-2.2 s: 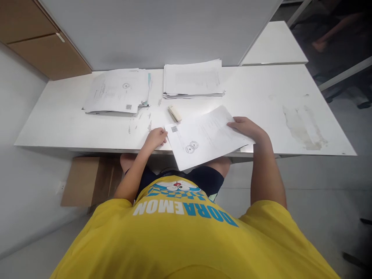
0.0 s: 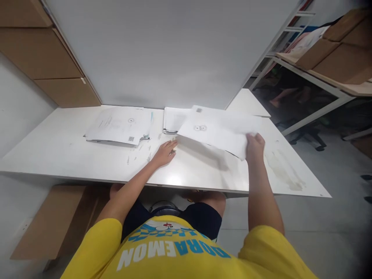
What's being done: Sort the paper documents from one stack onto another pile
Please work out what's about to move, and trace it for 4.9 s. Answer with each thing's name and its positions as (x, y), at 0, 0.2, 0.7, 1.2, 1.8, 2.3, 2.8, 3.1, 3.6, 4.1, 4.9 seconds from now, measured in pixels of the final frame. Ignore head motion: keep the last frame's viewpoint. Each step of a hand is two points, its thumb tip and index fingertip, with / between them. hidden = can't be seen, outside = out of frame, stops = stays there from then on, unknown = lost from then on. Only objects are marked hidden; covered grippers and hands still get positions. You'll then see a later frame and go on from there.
white document with two round seals: (220, 130) (192, 118) (188, 123) (188, 125) (191, 122) stops
white document with one seal and QR code: (117, 126) (117, 126) (117, 126) (117, 126) (117, 126) (112, 127) (143, 161) (153, 187) (174, 179) (175, 185) (182, 167)
left hand: (174, 153)/(178, 143) (173, 152)/(178, 143) (174, 153)/(180, 144) (172, 151)/(174, 138) (134, 145)/(134, 135) (126, 127)/(128, 133) (163, 175)/(157, 173) (176, 200)/(176, 199) (154, 203)/(157, 200) (144, 191)/(140, 187) (142, 182)/(138, 172)
right hand: (245, 134)/(244, 134) (213, 119)/(211, 119) (191, 127)/(194, 119) (193, 137)/(193, 128) (189, 168)/(187, 161) (188, 166)/(185, 162) (188, 168)/(179, 166) (187, 179)/(183, 181) (201, 176)/(200, 176) (202, 177)/(203, 176) (215, 168)/(214, 171)

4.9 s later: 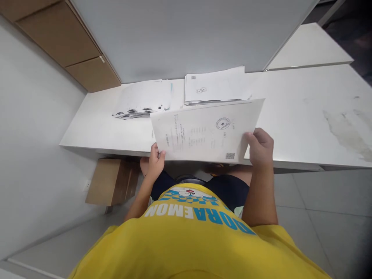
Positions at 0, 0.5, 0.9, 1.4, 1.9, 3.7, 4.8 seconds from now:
white document with one seal and QR code: (205, 133) (203, 125) (204, 142) (223, 143) (226, 143) (211, 85) (213, 90)
left hand: (165, 151)/(160, 142) (165, 119)/(163, 119) (167, 127)/(159, 116) (188, 127)/(191, 116) (185, 124)/(196, 117) (187, 126)/(195, 122) (156, 111)/(150, 104)
right hand: (245, 133)/(243, 137) (233, 134)/(230, 135) (234, 148)/(235, 152) (254, 150)/(255, 152) (258, 150)/(263, 151) (239, 81)/(242, 80) (236, 131)/(232, 129)

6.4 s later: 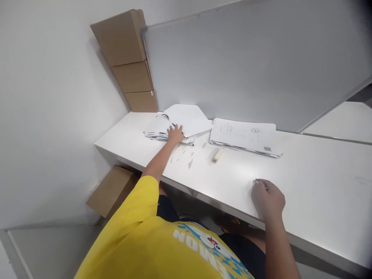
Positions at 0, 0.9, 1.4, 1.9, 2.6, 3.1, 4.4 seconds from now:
white document with black edge smudges: (185, 122) (182, 123) (171, 138) (189, 175) (178, 174) (185, 179) (220, 180)
left hand: (182, 136)/(182, 126) (173, 132)/(177, 130) (172, 143)/(175, 141) (173, 188)/(183, 185) (161, 187)/(170, 181) (180, 202)/(187, 196) (190, 154)/(190, 145)
right hand: (260, 184)/(255, 182) (260, 184)/(254, 182) (247, 186)/(242, 182) (189, 189)/(186, 182) (203, 196)/(202, 194) (206, 195)/(203, 195) (255, 194)/(253, 195)

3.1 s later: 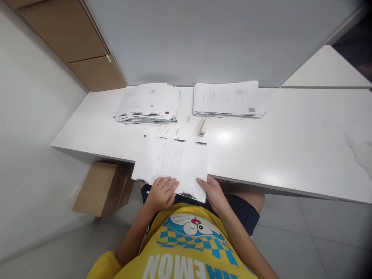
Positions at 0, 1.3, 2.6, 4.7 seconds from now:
white document with black edge smudges: (172, 167) (210, 158) (301, 138) (229, 91)
left hand: (171, 190)/(178, 182) (173, 135)/(171, 125) (191, 136)/(205, 128) (146, 107)/(147, 105)
right hand: (197, 176)/(193, 175) (242, 162)/(240, 162) (308, 162)/(303, 162) (291, 148)/(283, 148)

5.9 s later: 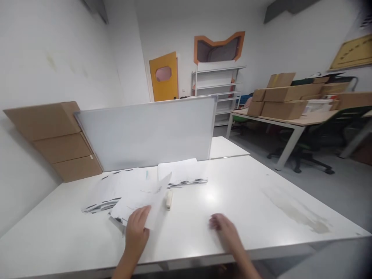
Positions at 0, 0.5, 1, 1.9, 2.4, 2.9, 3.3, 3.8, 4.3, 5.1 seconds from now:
white form with seal and handwriting: (141, 203) (175, 227) (183, 228) (198, 228) (203, 229) (198, 201) (199, 214) (195, 224) (206, 251) (202, 246)
left hand: (140, 227)/(151, 207) (183, 268)/(198, 252) (181, 272)/(198, 254) (162, 209)/(155, 197) (163, 209)/(161, 205) (167, 202)/(161, 198) (166, 210)/(162, 203) (160, 221)/(156, 207) (165, 221)/(166, 210) (170, 212)/(171, 200)
right hand: (215, 217)/(212, 221) (200, 246)/(189, 241) unknown

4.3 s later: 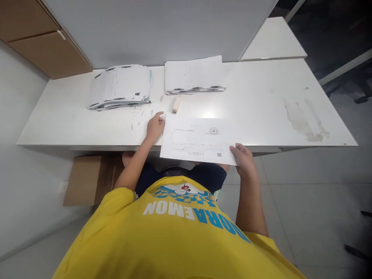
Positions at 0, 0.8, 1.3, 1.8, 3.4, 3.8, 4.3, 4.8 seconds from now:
white form with seal and handwriting: (198, 139) (195, 137) (192, 139) hidden (190, 78) stops
small cream stapler: (176, 105) (173, 105) (169, 103) (168, 105) (177, 109) stops
left hand: (164, 120)/(165, 112) (169, 113)/(171, 103) (165, 118)/(175, 109) (166, 119)/(174, 109) (174, 115)/(176, 103) (140, 97)/(130, 85) (130, 98)/(124, 93) (133, 96)/(126, 93)
right hand: (229, 146)/(230, 147) (225, 144)/(228, 145) (223, 141)/(225, 144) unknown

